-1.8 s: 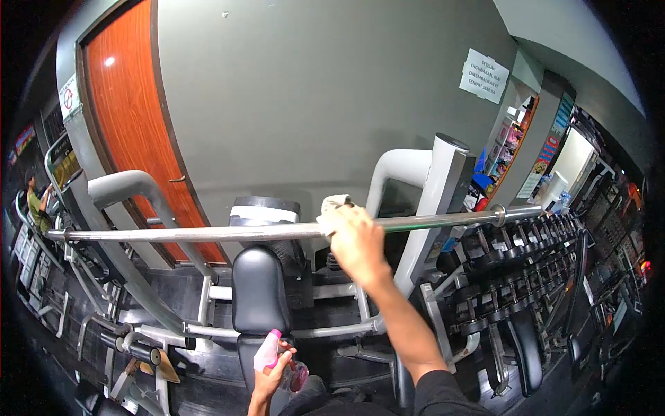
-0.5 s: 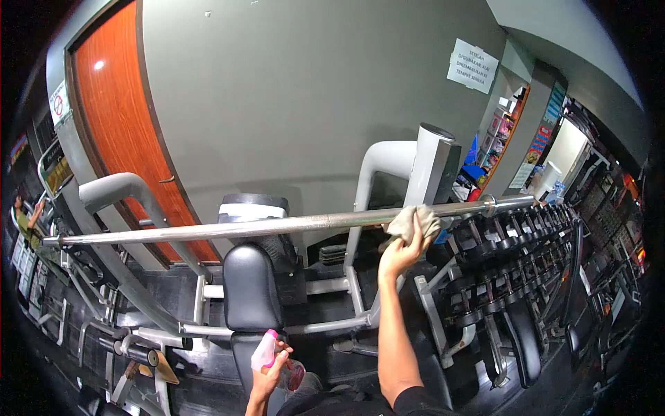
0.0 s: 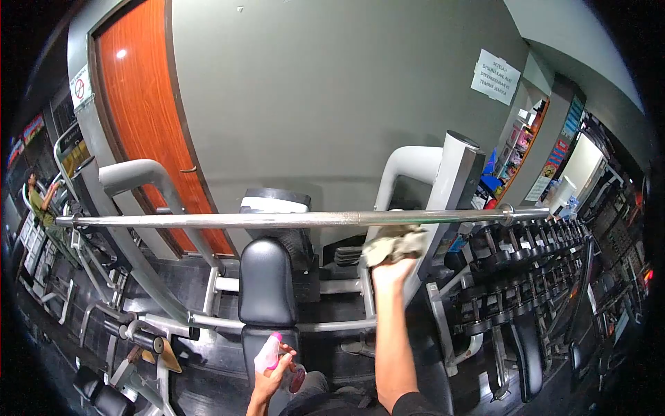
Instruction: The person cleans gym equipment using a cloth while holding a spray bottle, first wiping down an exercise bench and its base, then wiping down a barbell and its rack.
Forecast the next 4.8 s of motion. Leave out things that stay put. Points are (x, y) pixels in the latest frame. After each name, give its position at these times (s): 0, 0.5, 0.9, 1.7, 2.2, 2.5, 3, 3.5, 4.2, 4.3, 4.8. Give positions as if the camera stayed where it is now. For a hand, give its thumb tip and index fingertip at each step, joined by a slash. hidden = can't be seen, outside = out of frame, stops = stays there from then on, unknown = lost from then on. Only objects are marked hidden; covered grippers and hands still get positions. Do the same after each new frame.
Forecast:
beige cleaning cloth: (395, 245) (265, 239) (373, 243) (318, 265) (386, 225) (372, 216) (366, 212) (418, 244) (326, 209) (299, 179) (298, 247)
spray bottle with pink and white nozzle: (281, 364) (286, 362) (282, 356) (282, 349) (274, 349) (273, 351) (283, 348) (287, 350) (275, 353) (272, 353) (271, 357)
left hand: (291, 357)/(285, 345) (298, 357)/(295, 345) (292, 350)/(289, 342) (293, 342)/(290, 334) (284, 342)/(280, 333) (284, 343)/(280, 334) (295, 343)/(292, 334) (300, 346)/(298, 337) (287, 348)/(283, 337) (285, 350)/(281, 340) (282, 353)/(279, 344)
right hand: (419, 236)/(404, 226) (279, 238)/(278, 233) (392, 234)/(389, 229) (340, 269)/(329, 248) (404, 224)/(394, 202) (385, 237)/(382, 205) (375, 232)/(368, 213) (423, 247)/(434, 236) (330, 231)/(334, 208) (297, 221)/(295, 196) (296, 259)/(289, 246)

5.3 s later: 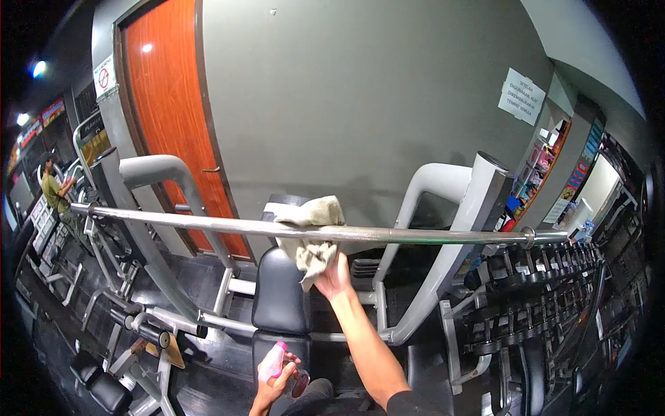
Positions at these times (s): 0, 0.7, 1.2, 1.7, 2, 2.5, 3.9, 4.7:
beige cleaning cloth: (310, 237) (404, 239) (399, 241) (471, 246) (458, 234) (477, 226) (451, 262) (456, 234)
spray bottle with pink and white nozzle: (285, 370) (308, 348) (309, 332) (349, 324) (375, 325) (396, 331) (343, 350) (334, 358)
left hand: (294, 364)/(290, 356) (320, 344)/(317, 335) (323, 332)/(321, 320) (363, 324)/(363, 313) (384, 322)/(381, 314) (404, 326)/(400, 320) (355, 344)/(350, 336) (345, 351)/(340, 343)
right hand: (335, 244)/(314, 239) (395, 264)/(394, 246) (406, 235)/(412, 218) (469, 240)/(478, 229) (460, 251)/(459, 227) (478, 241)/(486, 217) (456, 267)/(461, 254) (451, 255)/(450, 240)

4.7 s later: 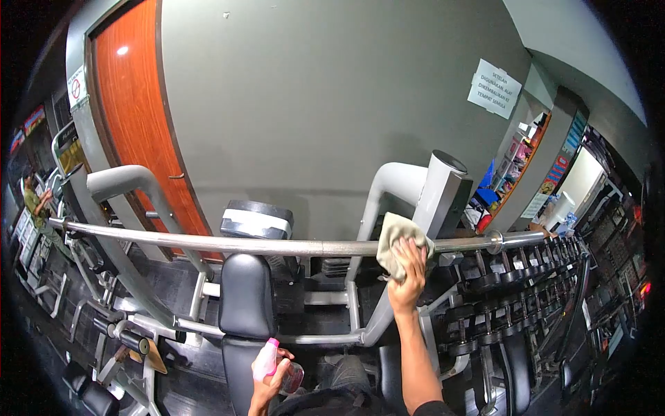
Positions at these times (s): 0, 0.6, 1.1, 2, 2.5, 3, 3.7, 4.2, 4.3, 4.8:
beige cleaning cloth: (402, 243) (390, 241) (384, 296) (423, 279) (410, 247) (401, 276) (223, 298) (369, 289) (397, 289) (427, 237)
spray bottle with pink and white nozzle: (277, 367) (275, 365) (277, 363) (288, 359) (288, 360) (280, 359) (244, 374) (263, 366) (263, 367) (265, 386)
left hand: (288, 361)/(283, 353) (284, 360)/(280, 352) (287, 357)/(283, 348) (300, 352)/(297, 345) (300, 354)/(296, 347) (289, 352)/(285, 345) (251, 365)/(245, 358) (274, 360)/(269, 352) (274, 361)/(269, 354) (276, 380)/(272, 373)
right hand: (398, 266)/(395, 250) (392, 245)/(399, 232) (401, 287)/(407, 275) (436, 273)/(447, 259) (406, 270)/(404, 254) (409, 274)/(409, 268) (241, 269)/(226, 272) (381, 263)/(365, 257) (414, 265)/(401, 258) (412, 241)/(423, 227)

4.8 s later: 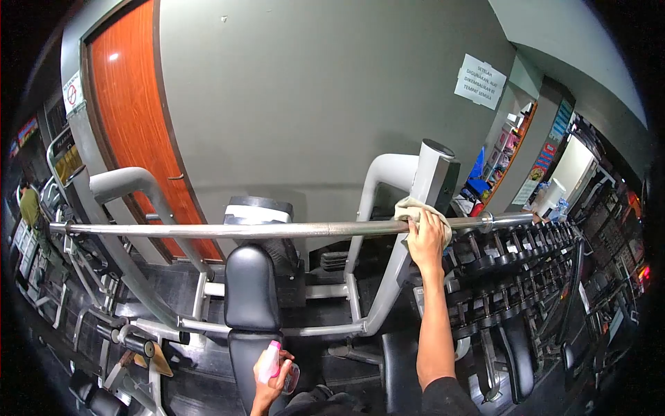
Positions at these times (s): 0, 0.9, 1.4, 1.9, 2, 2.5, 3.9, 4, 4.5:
beige cleaning cloth: (422, 216) (362, 212) (412, 239) (272, 246) (262, 241) (353, 161) (375, 226) (376, 228) (390, 271)
spray bottle with pink and white nozzle: (279, 368) (280, 364) (270, 338) (274, 336) (272, 336) (284, 328) (288, 327) stops
left hand: (289, 361)/(284, 355) (291, 358)/(286, 352) (283, 332)/(279, 326) (286, 330)/(282, 323) (283, 329)/(279, 322) (296, 323)/(294, 318) (301, 323)/(300, 318) stops
right hand: (408, 221)/(417, 208) (388, 180)/(382, 180) (389, 218)/(392, 221) (253, 222)/(254, 225) (248, 216)/(249, 219) (385, 115)/(366, 126) (375, 230)/(378, 210) (386, 235)/(378, 213) (411, 269)/(413, 258)

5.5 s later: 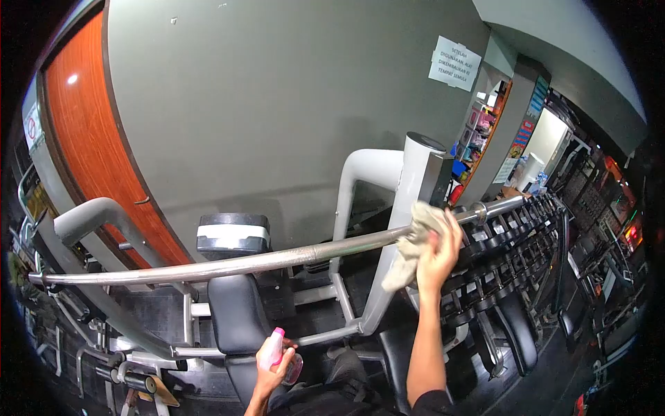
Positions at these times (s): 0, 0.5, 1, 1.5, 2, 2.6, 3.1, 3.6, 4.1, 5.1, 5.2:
beige cleaning cloth: (418, 242) (386, 257) (397, 230) (246, 299) (268, 244) (380, 245) (360, 255) (204, 322) (240, 289) (409, 270) (422, 264)
spray bottle with pink and white nozzle: (281, 357) (289, 356) (282, 366) (278, 379) (268, 386) (280, 378) (277, 376) (257, 389) (270, 381) (284, 359) (287, 357)
left hand: (293, 351)/(288, 340) (302, 350)/(300, 342) (293, 360)/(289, 352) (288, 371)/(284, 365) (277, 377)/(272, 371) (290, 370)/(286, 364) (286, 368)/(281, 362) (265, 382)/(258, 374) (278, 374)/(271, 367) (293, 352)/(290, 343) (297, 352)/(293, 344)
right hand: (430, 231)/(431, 220) (391, 264)/(386, 253) (405, 225)/(408, 222) (261, 266)/(261, 258) (277, 253)/(280, 247) (408, 244)/(404, 239) (362, 267)/(371, 254) (224, 318)/(206, 308) (256, 276)/(237, 275) (427, 257)/(420, 246) (436, 258)/(435, 246)

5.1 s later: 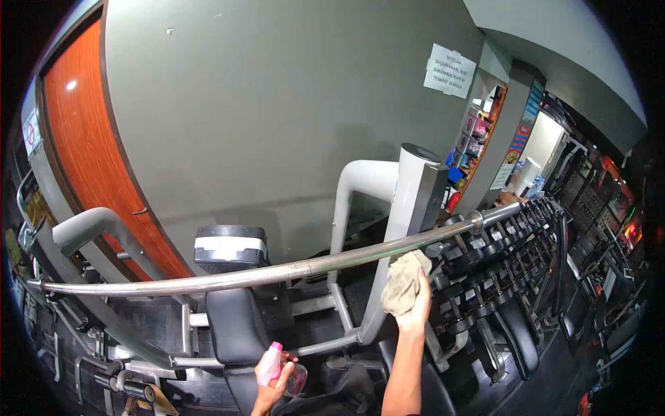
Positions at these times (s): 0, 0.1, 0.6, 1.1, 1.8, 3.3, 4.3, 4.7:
beige cleaning cloth: (405, 282) (417, 275) (397, 284) (404, 245) (444, 273) (461, 309) (468, 279) (408, 156)
spray bottle with pink and white nozzle: (282, 370) (284, 368) (316, 343) (320, 313) (307, 195) (329, 215) (346, 214) (340, 211)
left hand: (291, 364)/(287, 355) (294, 364)/(290, 356) (328, 340)/(325, 321) (342, 313)/(345, 301) (340, 188)/(337, 172) (349, 219)/(349, 215) (362, 216)/(363, 213) (354, 212)/(355, 206)
right hand: (423, 268)/(416, 257) (432, 270)/(430, 257) (414, 279)/(413, 263) (417, 265)/(411, 246) (456, 283)/(449, 261) (460, 312)/(471, 305) (464, 279)/(473, 283) (413, 175)/(411, 150)

